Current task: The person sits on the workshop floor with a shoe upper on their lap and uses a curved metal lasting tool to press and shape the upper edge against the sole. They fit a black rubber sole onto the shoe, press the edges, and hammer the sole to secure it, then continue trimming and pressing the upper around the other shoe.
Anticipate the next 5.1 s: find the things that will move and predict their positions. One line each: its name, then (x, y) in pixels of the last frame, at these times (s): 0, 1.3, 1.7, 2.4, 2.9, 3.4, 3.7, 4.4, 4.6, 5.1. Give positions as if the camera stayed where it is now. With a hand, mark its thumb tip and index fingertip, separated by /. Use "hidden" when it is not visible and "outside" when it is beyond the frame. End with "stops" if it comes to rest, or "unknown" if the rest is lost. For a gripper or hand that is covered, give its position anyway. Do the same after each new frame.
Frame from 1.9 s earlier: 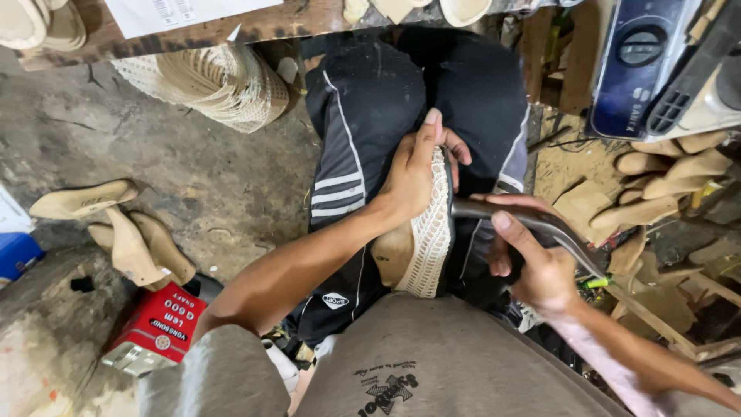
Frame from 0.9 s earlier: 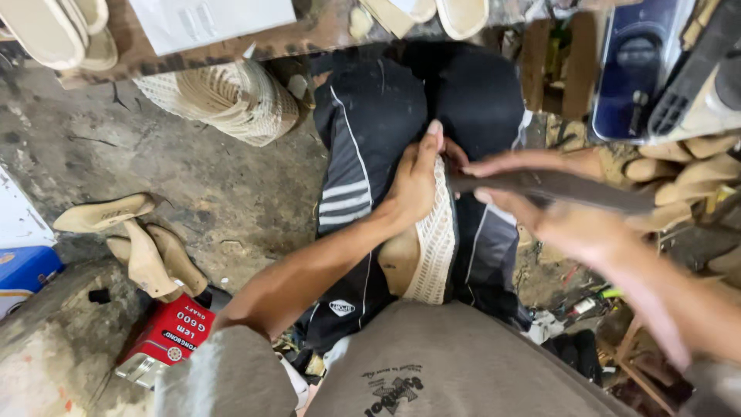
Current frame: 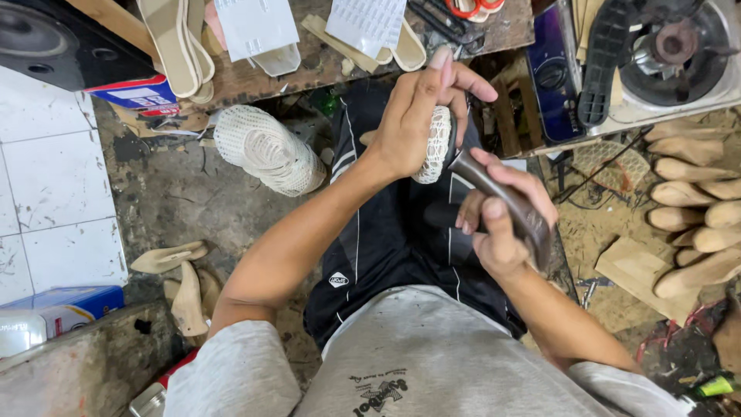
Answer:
white crochet shoe on wooden last: (433, 141) (431, 199) (391, 147) (409, 181) (416, 182) (422, 179) (426, 181) (426, 187) (429, 188) (429, 194)
curved metal hammer with black handle: (507, 203) (513, 224) (563, 227) (517, 275) (521, 274) (521, 263) (520, 254) (526, 242) (515, 232) (523, 216)
left hand: (437, 55)/(488, 93) (442, 144)/(475, 173) (430, 161)/(467, 168) (423, 192)/(422, 186) (434, 210)/(426, 196) (440, 217)/(426, 197) (441, 220)/(427, 197) (442, 229)/(430, 205) (444, 228)/(431, 203) (446, 233)/(434, 211)
right hand: (493, 201)/(491, 168) (492, 227)/(482, 201) (502, 232)/(486, 205) (505, 279)/(492, 256) (494, 272)/(485, 256) (497, 263)/(491, 249) (493, 253)/(489, 238) (489, 241)/(484, 230) (490, 223)/(481, 215) (489, 213)/(485, 209)

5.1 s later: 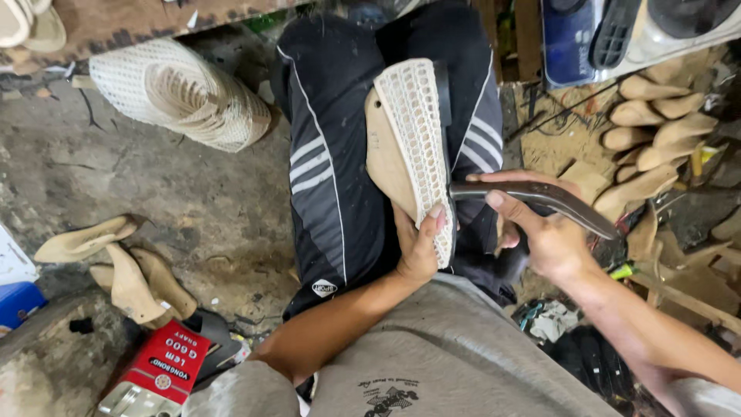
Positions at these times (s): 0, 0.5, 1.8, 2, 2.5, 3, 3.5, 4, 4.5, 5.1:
white crochet shoe on wooden last: (413, 159) (415, 159) (401, 208) (403, 205) (403, 202) (400, 204) (403, 204) (394, 196) (385, 177) (441, 149)
curved metal hammer with black handle: (533, 197) (521, 164) (499, 197) (509, 183) (517, 159) (499, 163) (518, 117) (502, 176) (515, 112) (520, 188)
left hand: (438, 208)/(419, 175) (440, 205)/(420, 167) (403, 143)/(406, 128) (408, 142)/(411, 125) (411, 147)/(414, 129) (401, 142)/(408, 126) (402, 142)/(408, 128) (412, 132)/(411, 121) (392, 97)/(397, 101) (437, 113)/(420, 130)
right hand: (495, 195)/(485, 183) (487, 160)/(481, 145) (470, 191)/(460, 177) (471, 183)/(462, 166) (471, 162)/(460, 146) (470, 161)/(455, 144) (464, 143)/(450, 125) (485, 169)/(472, 149) (470, 119)/(456, 109) (524, 187)/(504, 156)

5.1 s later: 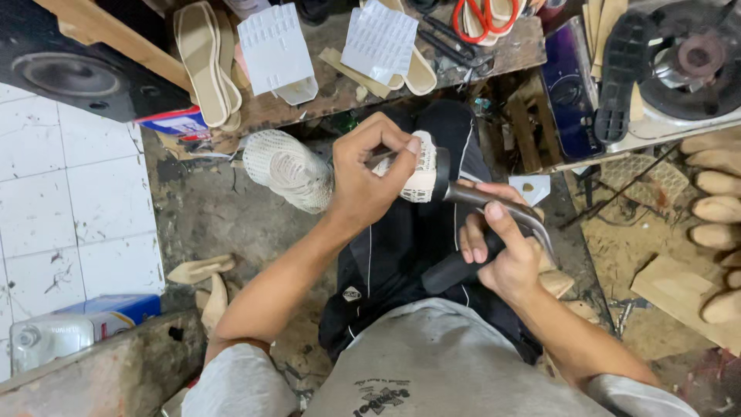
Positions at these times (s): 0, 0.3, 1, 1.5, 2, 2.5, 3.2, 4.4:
white crochet shoe on wooden last: (423, 169) (427, 177) (417, 209) (428, 206) (432, 212) (428, 209) (435, 212) (413, 211)
curved metal hammer with black handle: (496, 208) (501, 215) (512, 267) (522, 266) (518, 261) (512, 248) (502, 225) (513, 175)
left hand: (417, 145)/(407, 156) (419, 164)/(405, 174) (400, 224)/(409, 214) (431, 235)/(427, 223) (438, 251)/(426, 236) (434, 253)/(420, 234) (439, 254)/(428, 237) (412, 241)/(409, 222)
right hand: (495, 205)/(482, 184) (497, 210)/(483, 193) (506, 263)/(487, 251) (497, 266)/(487, 257) (491, 258)/(485, 249) (487, 241)/(477, 237) (477, 219)/(475, 212) (474, 175)/(485, 171)

